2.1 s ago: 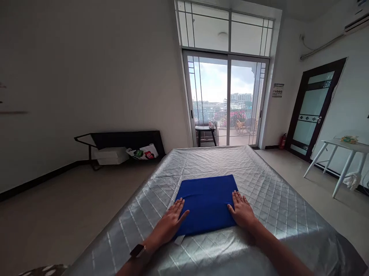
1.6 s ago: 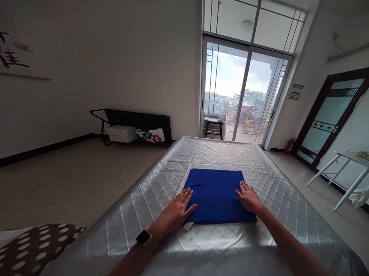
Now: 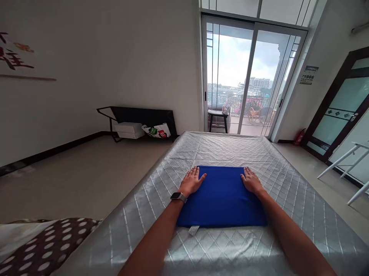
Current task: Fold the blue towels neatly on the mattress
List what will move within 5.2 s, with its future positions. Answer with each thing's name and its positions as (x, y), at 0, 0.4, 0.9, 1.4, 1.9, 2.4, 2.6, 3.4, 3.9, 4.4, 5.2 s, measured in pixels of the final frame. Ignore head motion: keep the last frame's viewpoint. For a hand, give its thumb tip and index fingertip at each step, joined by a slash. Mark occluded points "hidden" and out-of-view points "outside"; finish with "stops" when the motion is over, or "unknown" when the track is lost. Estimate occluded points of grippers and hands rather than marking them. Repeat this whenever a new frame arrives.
left hand: (205, 174)/(198, 168) (206, 173)/(200, 167) (239, 188)/(240, 179) (228, 211)/(227, 196) (204, 218)/(204, 202) (198, 217)/(196, 221) (216, 219)/(215, 222) (197, 226)/(202, 216) (186, 228)/(190, 218) (193, 224)/(196, 227) (198, 225)/(203, 227)
right hand: (241, 174)/(243, 165) (246, 194)/(247, 183) (251, 194)/(249, 185) (248, 196)/(249, 186) (253, 205)/(252, 193) (258, 229)/(255, 212) (258, 230)/(255, 212) (259, 233)/(256, 213) (260, 230)/(258, 212) (263, 229)/(257, 212) (265, 227)/(256, 225)

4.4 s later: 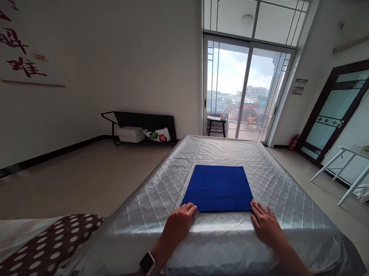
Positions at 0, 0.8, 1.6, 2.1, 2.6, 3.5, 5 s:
left hand: (194, 209)/(196, 213) (198, 210)/(202, 212) (198, 211)/(202, 212) (242, 185)/(242, 182) (200, 181)/(195, 175) (236, 174)/(233, 170) (235, 181)/(235, 173)
right hand: (252, 214)/(248, 202) (253, 211)/(246, 211) (237, 180)/(240, 174) (239, 184)/(240, 175) (238, 181)/(241, 174) (234, 173)/(237, 167) (235, 172)/(237, 167)

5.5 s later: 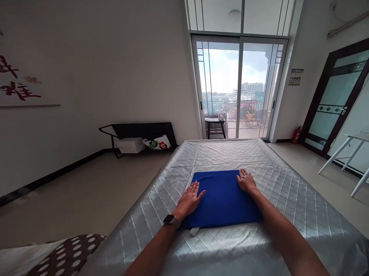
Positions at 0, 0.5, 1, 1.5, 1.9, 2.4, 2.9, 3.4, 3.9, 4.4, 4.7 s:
left hand: (204, 191)/(199, 183) (204, 189)/(199, 182) (215, 176)/(210, 171) (192, 185)/(188, 179) (203, 190)/(203, 182) (204, 191)/(203, 182) (200, 194)/(202, 184) (255, 215)/(254, 201) (188, 221)/(188, 208) (190, 226)/(196, 223) (189, 227)/(194, 225)
right hand: (237, 175)/(239, 169) (237, 175)/(239, 169) (237, 175)/(239, 169) (237, 175)/(239, 168) (239, 173)/(238, 168) (254, 207)/(250, 207) (262, 220)/(255, 223) (259, 222)/(253, 222) (259, 220)/(255, 226) (260, 217)/(256, 222) (260, 210)/(256, 213)

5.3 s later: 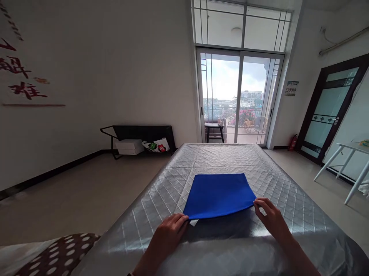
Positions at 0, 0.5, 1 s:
blue towel with white tag: (220, 196) (225, 200) (237, 202)
left hand: (185, 220)/(189, 219) (176, 220)/(182, 215) (194, 170)/(196, 173)
right hand: (257, 204)/(251, 202) (275, 202)/(270, 197) (288, 171)/(279, 168)

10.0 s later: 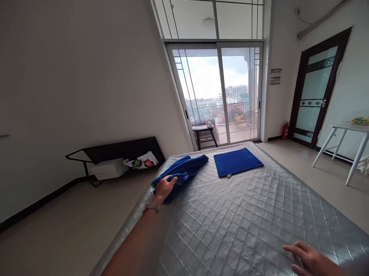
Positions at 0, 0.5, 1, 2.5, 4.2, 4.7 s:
blue towel: (175, 181) (205, 192) (214, 211) (196, 229) (236, 220) hidden
left hand: (175, 175)/(175, 175) (182, 191)/(184, 192) (198, 223)/(197, 210) (236, 202)/(234, 199) (165, 190)/(169, 167) unknown
right hand: (290, 263)/(277, 250) (287, 268)/(273, 254) (273, 268)/(264, 267) (269, 263)/(263, 270) (324, 214)/(314, 210) unknown

